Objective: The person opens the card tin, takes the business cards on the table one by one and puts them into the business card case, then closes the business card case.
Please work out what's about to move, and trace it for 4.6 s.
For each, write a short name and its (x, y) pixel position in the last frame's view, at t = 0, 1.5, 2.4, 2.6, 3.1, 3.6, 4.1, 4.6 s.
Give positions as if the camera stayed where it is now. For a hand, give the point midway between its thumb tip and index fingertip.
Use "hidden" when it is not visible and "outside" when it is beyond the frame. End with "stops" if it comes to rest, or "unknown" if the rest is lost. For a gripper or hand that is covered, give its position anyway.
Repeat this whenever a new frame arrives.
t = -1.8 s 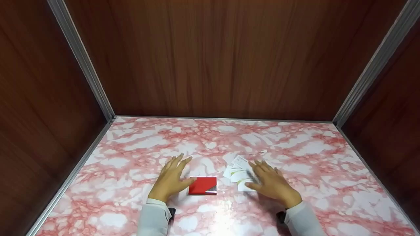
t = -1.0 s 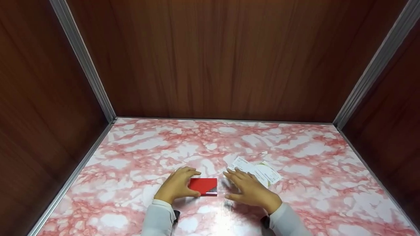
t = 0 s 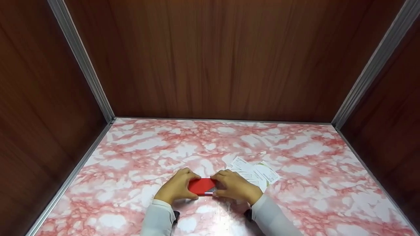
left hand: (203, 186) (200, 181) (198, 172) (198, 171) (199, 164) (201, 168) (200, 176) (200, 176)

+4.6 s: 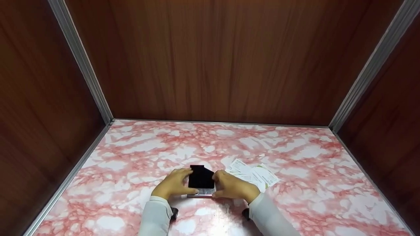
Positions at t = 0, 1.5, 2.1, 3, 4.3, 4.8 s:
white business card: hidden (249, 189) (249, 189) (248, 187) (247, 185) (239, 175)
right hand: (216, 185) (255, 168) (257, 178) (257, 185) (256, 177) (249, 168)

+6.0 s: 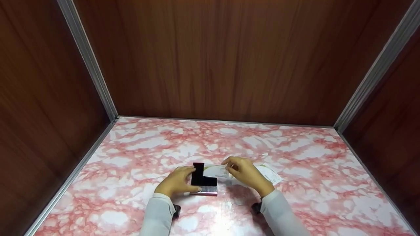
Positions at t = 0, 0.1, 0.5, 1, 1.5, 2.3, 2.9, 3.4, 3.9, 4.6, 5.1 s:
white business card: (216, 171) (214, 171) (207, 172) (204, 175) (204, 179) (204, 182) stops
right hand: (227, 165) (225, 164) (217, 165) (214, 166) (214, 172) (213, 181) (214, 183) (216, 183) (233, 171) (265, 163) (272, 171)

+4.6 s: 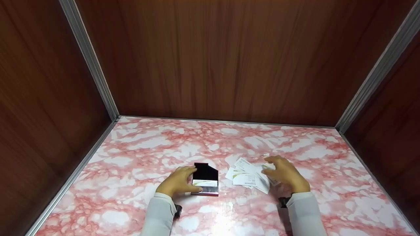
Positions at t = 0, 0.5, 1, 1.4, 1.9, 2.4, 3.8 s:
white business card: (272, 174) (272, 174) (269, 172) (269, 170) (268, 169) (259, 167) (216, 172)
right hand: (266, 163) (273, 172) (273, 171) (274, 172) (276, 164) (268, 159) (225, 165)

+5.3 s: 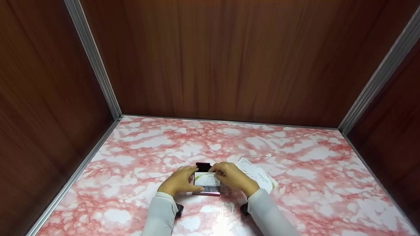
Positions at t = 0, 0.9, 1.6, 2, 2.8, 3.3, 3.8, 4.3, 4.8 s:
right hand: (216, 172) (215, 178) (215, 179) (216, 179) (246, 169) (258, 172) (255, 178) (256, 175) (258, 170)

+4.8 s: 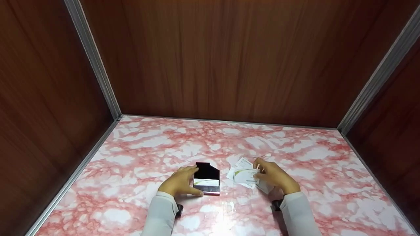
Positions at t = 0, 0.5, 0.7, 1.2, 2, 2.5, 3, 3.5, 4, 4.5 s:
white business card: (246, 176) (249, 172) (250, 171) (248, 167) (234, 167) (213, 171) (206, 176) (206, 179) stops
right hand: (258, 170) (258, 168) (259, 165) (256, 162) (241, 162) (224, 165) (216, 169) (216, 171) (217, 175) (217, 179)

